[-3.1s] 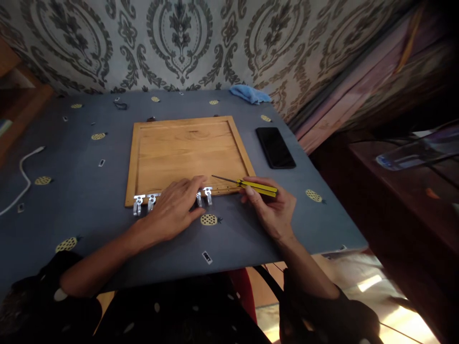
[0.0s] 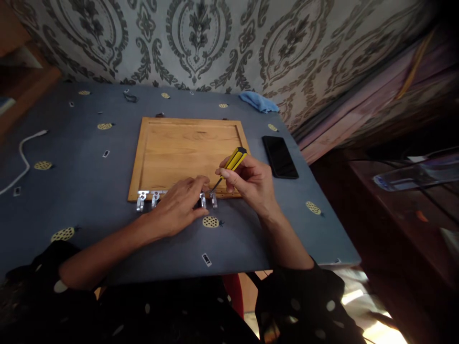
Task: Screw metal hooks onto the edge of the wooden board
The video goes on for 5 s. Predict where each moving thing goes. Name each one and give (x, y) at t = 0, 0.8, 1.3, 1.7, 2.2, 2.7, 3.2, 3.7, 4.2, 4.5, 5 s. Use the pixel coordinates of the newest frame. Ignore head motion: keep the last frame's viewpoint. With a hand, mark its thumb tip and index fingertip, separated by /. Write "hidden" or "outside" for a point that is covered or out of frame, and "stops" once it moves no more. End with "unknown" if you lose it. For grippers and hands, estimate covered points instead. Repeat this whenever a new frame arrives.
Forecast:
yellow and black screwdriver: (229, 169) (233, 173) (232, 176) (233, 175) (254, 174) (244, 171) (247, 171) (244, 162) (232, 165) (232, 164) (226, 169)
left hand: (205, 209)/(211, 186) (204, 210)/(209, 185) (205, 210)/(210, 187) (205, 209)/(209, 188) (205, 209)/(210, 187) (204, 211)/(209, 190) (203, 210)/(211, 184) (190, 186)/(191, 164) (125, 152)/(127, 148) (121, 151)/(124, 147) (124, 123)/(119, 117)
right hand: (216, 172)/(221, 169) (222, 172)/(222, 171) (220, 175)/(219, 174) (221, 175)/(220, 174) (245, 172)/(240, 167) (239, 166)/(237, 164) (243, 163)/(240, 162) (252, 155)/(245, 153) (231, 156)/(236, 159) (230, 156)/(247, 143) (230, 159)/(230, 160)

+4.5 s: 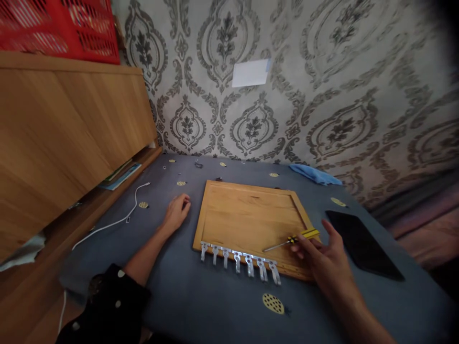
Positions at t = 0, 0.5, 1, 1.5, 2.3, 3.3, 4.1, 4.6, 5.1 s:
yellow and black screwdriver: (293, 240) (286, 242) (284, 239) (284, 240) (284, 241) (284, 241) (285, 240) (284, 240) (280, 238)
left hand: (188, 203)/(191, 201) (193, 183)/(191, 178) (199, 164)/(197, 159) (196, 165)/(194, 161) (194, 165)/(193, 161) (197, 163)/(195, 159) (197, 163)/(195, 159) (185, 169)/(183, 165) (194, 171)/(192, 167)
right hand: (292, 232)/(308, 219) (291, 234)/(289, 233) (290, 233)/(287, 238) stops

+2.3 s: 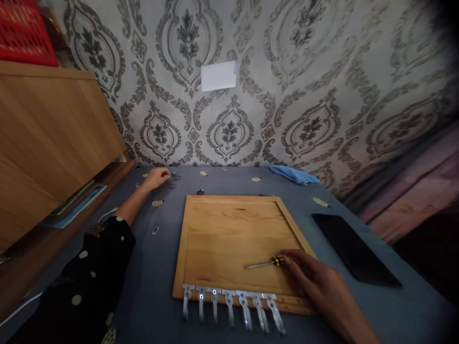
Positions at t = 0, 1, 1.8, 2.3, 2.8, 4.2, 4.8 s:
left hand: (172, 177)/(170, 173) (174, 174)/(173, 170) (174, 175)/(173, 170) (161, 183)/(159, 179) (171, 185)/(169, 180) (163, 183)/(160, 177) (157, 191)/(155, 187)

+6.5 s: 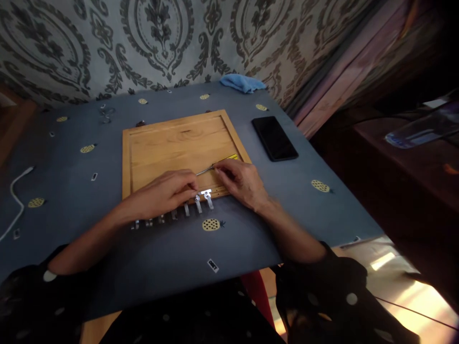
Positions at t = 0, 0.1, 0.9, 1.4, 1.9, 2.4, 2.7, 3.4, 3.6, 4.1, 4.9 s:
left hand: (197, 190)/(194, 195) (202, 191)/(199, 196) (214, 189)/(206, 197) (214, 190)/(209, 195) (216, 190)/(205, 196) (214, 191)/(204, 196) (213, 192)/(205, 196) (210, 213)/(208, 182) (208, 215)/(210, 177) (213, 212)/(211, 178) (211, 208)/(206, 178)
right hand: (217, 170)/(211, 171) (217, 171)/(210, 171) (228, 167)/(218, 172) (218, 183)/(214, 192) (219, 187)/(214, 196) (218, 187)/(214, 195) (218, 187)/(212, 195) (215, 190)/(208, 194) (214, 191)/(206, 195) (213, 193)/(207, 197) (232, 169)/(222, 166)

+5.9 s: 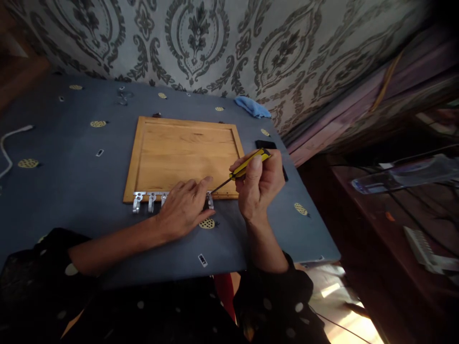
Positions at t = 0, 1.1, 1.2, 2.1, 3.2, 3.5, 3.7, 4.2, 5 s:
yellow and black screwdriver: (242, 169) (231, 172) (231, 172) (234, 173) (234, 170) (233, 170) (235, 173) (232, 174) (230, 174)
right hand: (255, 156)/(237, 153) (236, 158)/(233, 166) (236, 157)/(233, 166) (230, 172)/(225, 167) (233, 172)/(226, 167) (232, 173)/(227, 169) (231, 175)/(229, 172) (229, 173)/(224, 167) (230, 168)/(225, 167)

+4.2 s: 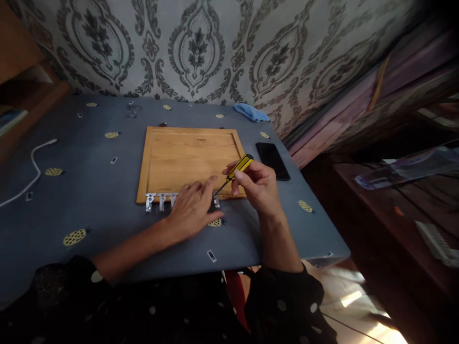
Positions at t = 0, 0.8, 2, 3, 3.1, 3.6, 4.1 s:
left hand: (219, 211)/(216, 179) (217, 208)/(216, 181) (218, 208)/(215, 182) (231, 182)/(234, 163) (240, 175)/(240, 163) (243, 179)/(245, 168) (238, 173)/(246, 167)
right hand: (232, 171)/(227, 167) (232, 167)/(228, 167) (231, 169)/(230, 165) (220, 179)/(222, 178) (219, 181)/(224, 184) (221, 202)/(224, 205) (214, 205)/(215, 204)

